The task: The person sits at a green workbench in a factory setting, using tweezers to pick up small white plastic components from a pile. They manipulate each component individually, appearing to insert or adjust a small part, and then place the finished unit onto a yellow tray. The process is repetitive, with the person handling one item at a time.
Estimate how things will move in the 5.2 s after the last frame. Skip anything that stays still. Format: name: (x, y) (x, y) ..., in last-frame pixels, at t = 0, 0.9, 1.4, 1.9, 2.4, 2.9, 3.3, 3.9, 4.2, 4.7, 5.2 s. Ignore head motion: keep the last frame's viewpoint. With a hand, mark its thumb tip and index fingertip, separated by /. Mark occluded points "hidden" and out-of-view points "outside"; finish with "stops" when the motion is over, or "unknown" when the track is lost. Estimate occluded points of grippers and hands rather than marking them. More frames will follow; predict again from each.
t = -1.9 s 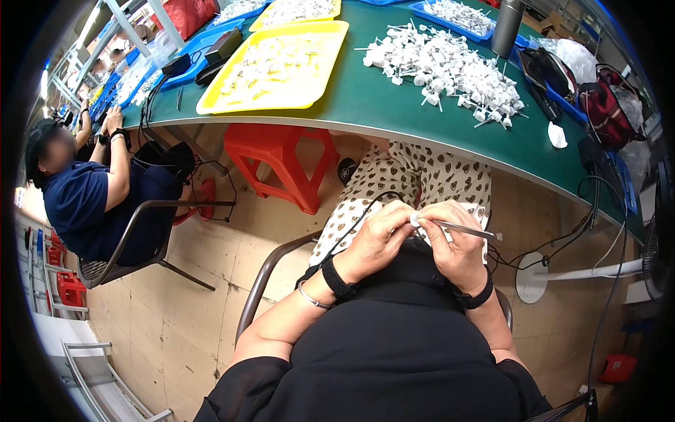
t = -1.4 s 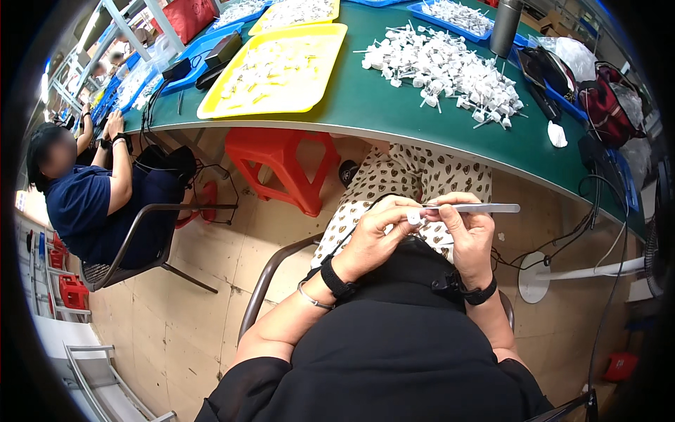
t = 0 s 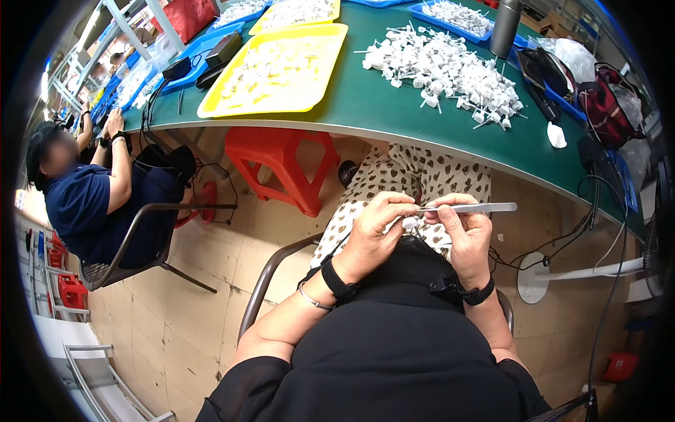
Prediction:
metal tweezers: (469, 208) (467, 208) (468, 207) (476, 203) (481, 202) (482, 202) (489, 201) (470, 213) stops
small white plastic component: (410, 223) (402, 208) (401, 210) hidden hidden hidden hidden hidden hidden hidden hidden
small white plastic component: hidden hidden hidden hidden hidden hidden (416, 150) (415, 215) stops
left hand: (406, 221)/(416, 208) (409, 219)/(409, 188) (405, 214)/(413, 196) (276, 52)/(259, 30) (430, 90)/(424, 89) (423, 87)/(419, 88) (423, 160)/(424, 161) (418, 217)/(419, 219) (420, 222)/(422, 224) (417, 222)/(420, 220) (416, 224)/(421, 217)
right hand: (440, 209)/(437, 200) (439, 209)/(435, 200) (441, 207)/(436, 200) (449, 202)/(444, 196) (452, 201)/(447, 193) (454, 199)/(448, 194) (468, 197)/(457, 191) (435, 212)/(432, 201) (431, 216)/(429, 207) stops

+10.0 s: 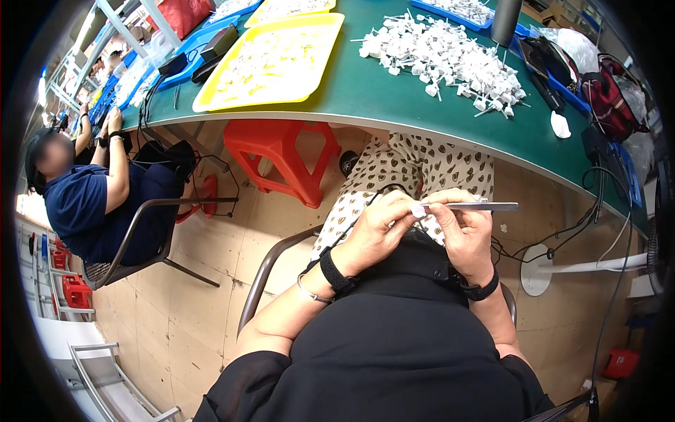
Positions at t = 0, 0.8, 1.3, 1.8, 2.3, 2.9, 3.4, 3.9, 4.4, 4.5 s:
metal tweezers: (471, 206) (472, 205) (472, 208) (472, 208) (465, 218) (472, 206) stops

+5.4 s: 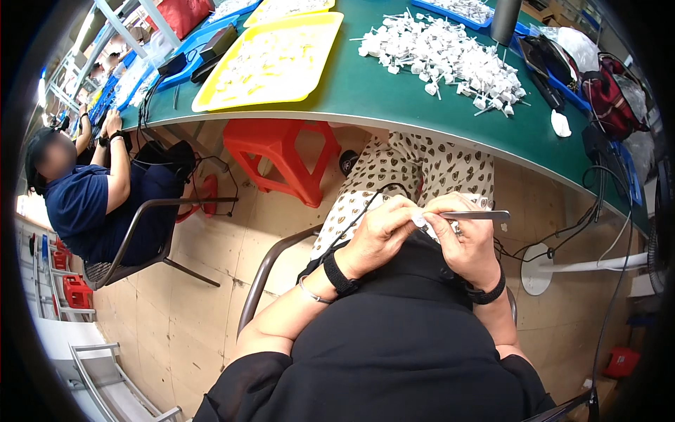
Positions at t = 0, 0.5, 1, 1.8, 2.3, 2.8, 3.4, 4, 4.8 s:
metal tweezers: (468, 215) (486, 200) (485, 199) (488, 197) (492, 194) (481, 190) (470, 205) stops
small white plastic component: (419, 219) (415, 208) (279, 55) hidden hidden hidden hidden hidden hidden
small white plastic component: hidden hidden hidden hidden (431, 68) (417, 181) (414, 199) stops
left hand: (418, 223)/(424, 215) (415, 212)/(423, 204) (291, 66)/(290, 58) (434, 92)/(431, 85) (427, 61)/(427, 60) (419, 191)/(421, 177) (414, 207)/(416, 198) stops
right hand: (428, 214)/(430, 213) (447, 198)/(445, 193) (451, 196)/(449, 191) (454, 195)/(453, 188) (462, 192)/(456, 188) (465, 186)/(456, 181) (430, 201)/(428, 195) stops

